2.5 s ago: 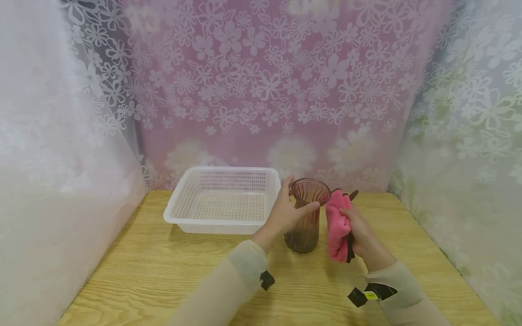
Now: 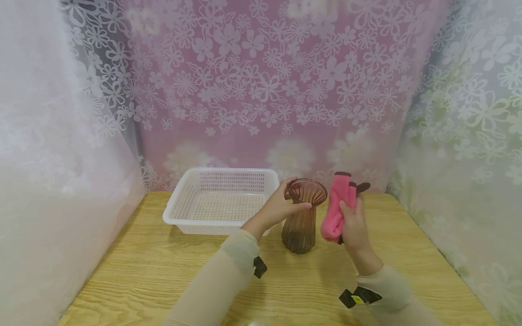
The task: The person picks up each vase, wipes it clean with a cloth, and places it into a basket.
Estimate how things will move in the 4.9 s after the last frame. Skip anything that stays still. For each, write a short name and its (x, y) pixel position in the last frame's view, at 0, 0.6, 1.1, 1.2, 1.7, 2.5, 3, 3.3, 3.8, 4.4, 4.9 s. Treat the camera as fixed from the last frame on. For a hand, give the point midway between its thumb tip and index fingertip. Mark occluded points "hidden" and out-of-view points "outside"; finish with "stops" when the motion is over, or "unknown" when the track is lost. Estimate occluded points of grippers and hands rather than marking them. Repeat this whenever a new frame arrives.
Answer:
pink cloth with dark trim: (338, 207) (328, 205) (326, 205) (326, 205) (325, 207) (323, 209) (322, 211) (321, 214) (318, 218) (316, 224) (316, 227)
right hand: (349, 193) (340, 195) (337, 195) (336, 195) (335, 196) (333, 199) (333, 199) (330, 200) (327, 202) (325, 205) (325, 207)

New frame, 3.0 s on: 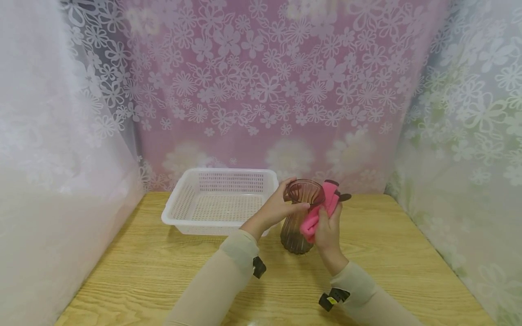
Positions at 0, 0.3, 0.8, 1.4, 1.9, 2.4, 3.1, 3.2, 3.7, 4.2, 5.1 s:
pink cloth with dark trim: (321, 211) (320, 214) (317, 219) (315, 224) (315, 228) (315, 231) (316, 235) (316, 235) (317, 238) (319, 239) (323, 239)
right hand: (332, 199) (329, 200) (326, 203) (324, 206) (324, 208) (325, 210) (325, 212) (325, 213) (321, 217) (320, 219) (324, 222)

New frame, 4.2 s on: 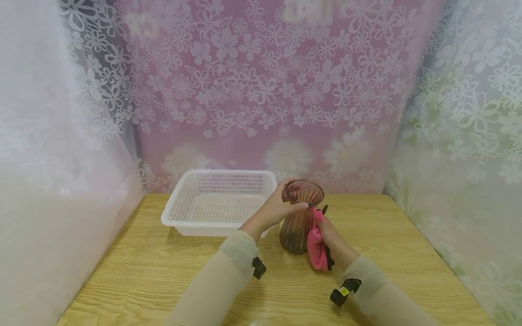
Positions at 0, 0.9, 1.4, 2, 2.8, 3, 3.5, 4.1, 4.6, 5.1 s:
pink cloth with dark trim: (317, 239) (322, 239) (325, 236) (332, 225) (336, 211) (337, 207) (336, 201) (322, 206) stops
right hand: (318, 219) (322, 222) (325, 219) (334, 204) (346, 191) (349, 188) (348, 191) (336, 194) stops

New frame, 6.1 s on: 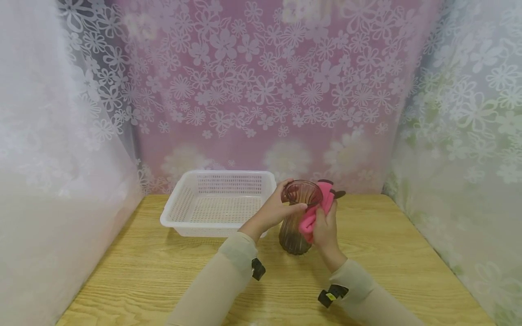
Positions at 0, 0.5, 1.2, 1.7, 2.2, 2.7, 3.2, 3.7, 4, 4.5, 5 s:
pink cloth with dark trim: (319, 211) (317, 216) (314, 222) (314, 225) (314, 227) (314, 231) (315, 234) (317, 237) (318, 238) (320, 238) (323, 235)
right hand: (326, 199) (325, 199) (322, 201) (322, 204) (322, 207) (321, 209) (319, 215) (317, 216) (319, 218) (319, 222) (320, 217)

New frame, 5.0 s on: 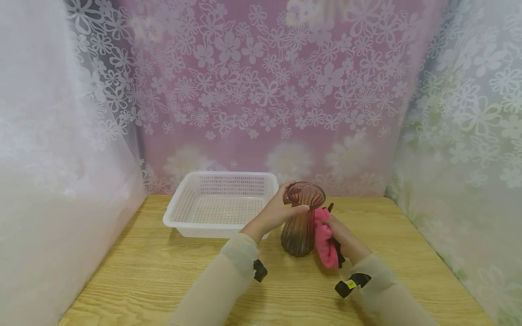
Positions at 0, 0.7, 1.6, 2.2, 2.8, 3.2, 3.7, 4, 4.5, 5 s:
pink cloth with dark trim: (325, 237) (335, 224) (339, 210) (336, 206) (326, 207) (325, 209) (324, 210) (322, 212) (319, 217) (317, 223)
right hand: (322, 218) (341, 202) (348, 192) (348, 193) (336, 199) (334, 199) (334, 199) (333, 199) (330, 200) (329, 202)

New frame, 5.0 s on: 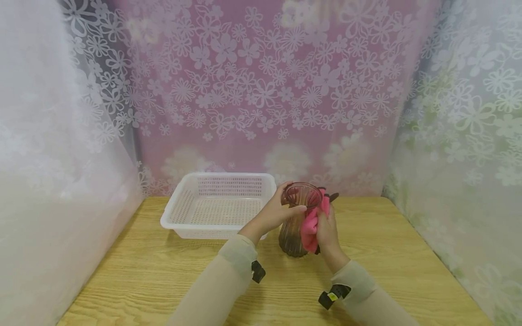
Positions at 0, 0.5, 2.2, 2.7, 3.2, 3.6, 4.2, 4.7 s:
pink cloth with dark trim: (315, 223) (314, 227) hidden hidden (319, 239) (320, 239) stops

